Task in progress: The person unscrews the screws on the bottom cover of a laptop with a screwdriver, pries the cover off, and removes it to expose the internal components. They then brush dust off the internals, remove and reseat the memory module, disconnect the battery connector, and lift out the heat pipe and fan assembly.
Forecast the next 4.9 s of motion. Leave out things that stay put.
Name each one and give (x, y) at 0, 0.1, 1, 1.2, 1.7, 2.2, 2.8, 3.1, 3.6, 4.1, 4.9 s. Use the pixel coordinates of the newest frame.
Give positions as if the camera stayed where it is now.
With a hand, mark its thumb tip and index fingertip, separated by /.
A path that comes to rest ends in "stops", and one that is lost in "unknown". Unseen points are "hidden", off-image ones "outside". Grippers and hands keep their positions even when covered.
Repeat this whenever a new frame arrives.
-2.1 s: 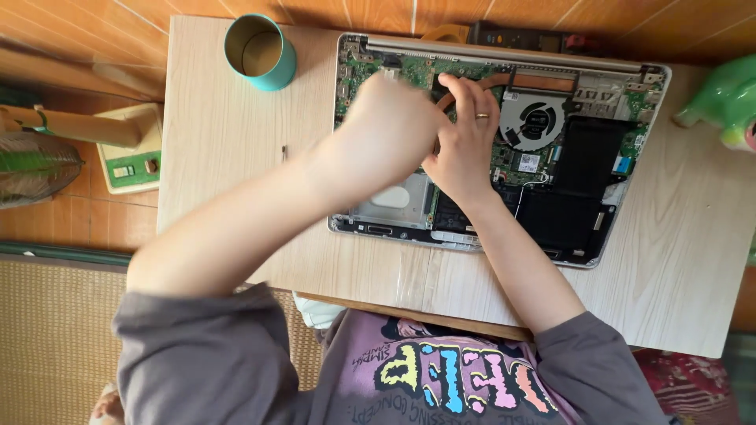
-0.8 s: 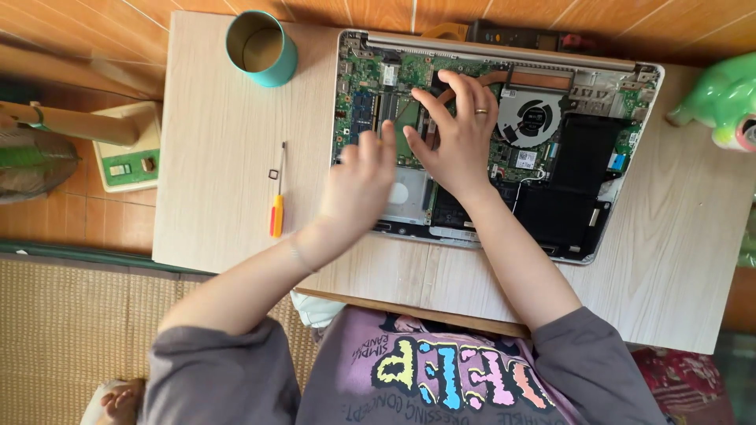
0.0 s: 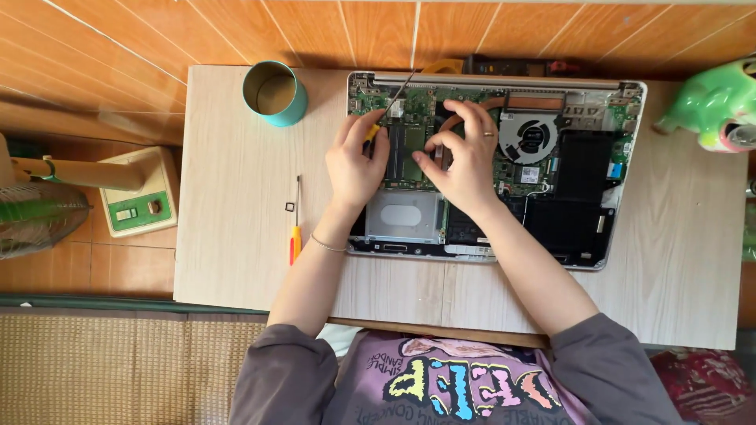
green memory module: (413, 151) (414, 151) (700, 190) (679, 183) (671, 181) (685, 161) stops
yellow and black screwdriver: (382, 119) (381, 121) (382, 117) (384, 119) (383, 120) (365, 134) (341, 153) (342, 155) (353, 143) hidden hidden
left hand: (381, 128)/(379, 112) (380, 130)/(379, 114) (384, 125)/(384, 109) (386, 128)/(387, 111) (385, 129)/(385, 114) (386, 130)/(386, 114) (350, 155)/(349, 131) (344, 164)/(348, 150) (354, 162)/(360, 138) (330, 152)/(340, 138) (353, 140)/(350, 131)
right hand: (416, 156)/(434, 153) (418, 154)/(434, 160) (712, 196)/(710, 200) (689, 185)/(688, 197) (639, 186)/(692, 182) (653, 170)/(715, 172) (387, 171)/(378, 146) (383, 177)/(371, 154) (379, 176)/(374, 158) (380, 173)/(373, 156) (390, 167)/(378, 159)

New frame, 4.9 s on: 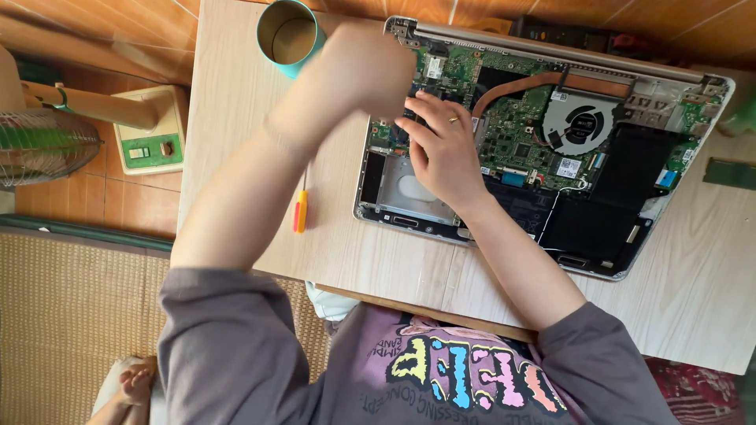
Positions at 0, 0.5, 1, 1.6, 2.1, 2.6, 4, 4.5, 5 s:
dark blue memory module: (403, 122) (403, 122) (406, 115) (423, 109) (507, 92) (745, 206) (728, 189) (740, 185) (740, 185)
yellow and black screwdriver: hidden (332, 175) (343, 140) (335, 155) (365, 83) (354, 62) (351, 63) (353, 62) (359, 67)
left hand: (376, 100)/(374, 90) (355, 170)/(357, 168) (352, 134)/(351, 132) (354, 139)/(356, 135) (389, 80)/(376, 59) (384, 75)/(372, 50) (376, 75)/(371, 49) (375, 76)/(370, 51) (374, 74)/(375, 56)
right hand: (413, 135)/(401, 124) (416, 135)/(404, 120) (417, 135)/(415, 109) (427, 124)/(428, 104) (506, 100)/(496, 84) (736, 222)/(742, 211) (697, 191)/(733, 179) (695, 187)/(736, 168) (680, 196)/(737, 169)

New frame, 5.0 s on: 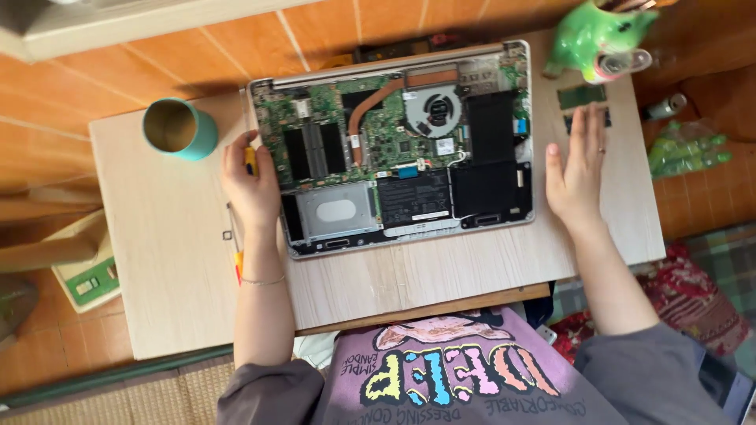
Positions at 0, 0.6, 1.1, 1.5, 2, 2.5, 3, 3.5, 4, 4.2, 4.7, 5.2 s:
yellow and black screwdriver: (249, 146) (234, 169) (216, 225) (231, 220) (223, 156) stops
yellow and red screwdriver: (237, 251) (237, 251) (237, 251) (237, 251) (237, 251) (237, 240) (270, 173) (287, 155) (273, 161) (273, 159) (293, 147) (287, 136)
left hand: (259, 148)/(253, 135) (265, 162)/(262, 144) (258, 215)/(248, 198) (271, 207)/(261, 200) (250, 258)/(231, 242) (225, 234)/(220, 236) (273, 181)/(265, 171) (279, 162)/(280, 157) (264, 165)/(266, 165) (275, 166)/(263, 160) (300, 159)/(287, 149) (286, 152)/(288, 145)
right hand: (547, 148)/(575, 111) (528, 140)/(538, 107) (472, 166)/(512, 116) (464, 171)/(497, 122) (458, 161)/(485, 111) (403, 118)/(394, 100) (362, 163)/(349, 151) (355, 174)/(336, 156) stops

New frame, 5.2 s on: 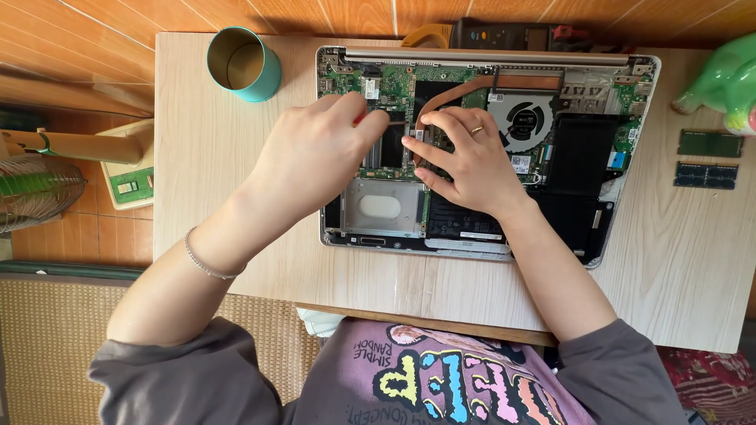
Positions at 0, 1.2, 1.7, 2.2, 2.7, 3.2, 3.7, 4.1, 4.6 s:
left hand: (358, 137)/(363, 131) (400, 127)/(397, 123) (396, 125)/(393, 122) (397, 118)/(394, 108) (395, 133)/(393, 123) (398, 126)/(398, 114) (397, 126)/(396, 116) (397, 133)/(398, 118) (390, 134)/(388, 129)
right hand: (417, 173)/(405, 145) (415, 173)/(418, 153) stops

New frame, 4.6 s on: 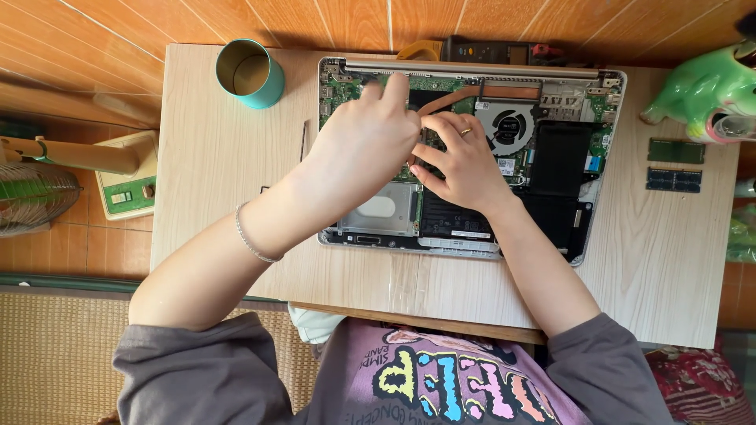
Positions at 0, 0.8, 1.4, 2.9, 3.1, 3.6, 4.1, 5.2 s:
yellow and red screwdriver: hidden (344, 138) (346, 152) (377, 124) (372, 125) (372, 130) (373, 129) (335, 147)
left hand: (388, 134)/(386, 128) (346, 146)/(336, 132) (347, 155)/(341, 147) (373, 141)/(371, 140) (371, 143)/(375, 136) (369, 146)/(374, 140) (370, 144)/(376, 137) (321, 141)/(325, 139)
right hand: (414, 171)/(415, 153) (412, 168)/(401, 147) stops

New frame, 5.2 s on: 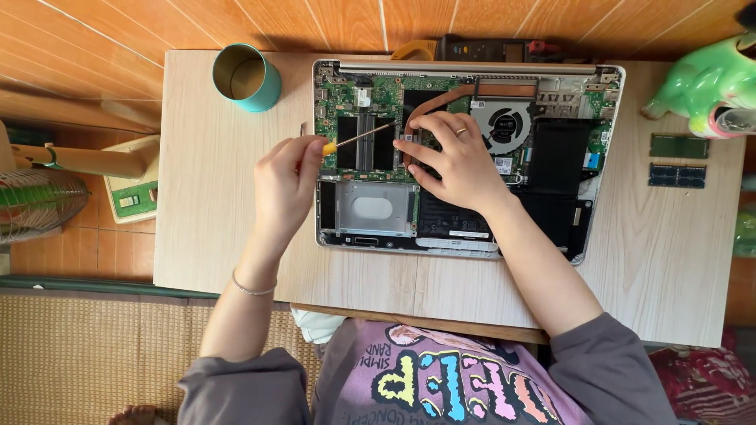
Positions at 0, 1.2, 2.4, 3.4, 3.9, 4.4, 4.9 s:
yellow and red screwdriver: (332, 148) (336, 185) hidden hidden hidden hidden hidden
left hand: (318, 141)/(322, 140) (332, 196)/(332, 179) (388, 185)/(383, 181) (406, 194)/(400, 182) (388, 190)/(383, 183) (398, 197)/(392, 185) (381, 194)/(376, 190)
right hand: (411, 167)/(397, 146) (412, 169)/(399, 149) (412, 169)/(401, 149) (418, 171)/(412, 153) (416, 172)/(403, 152) stops

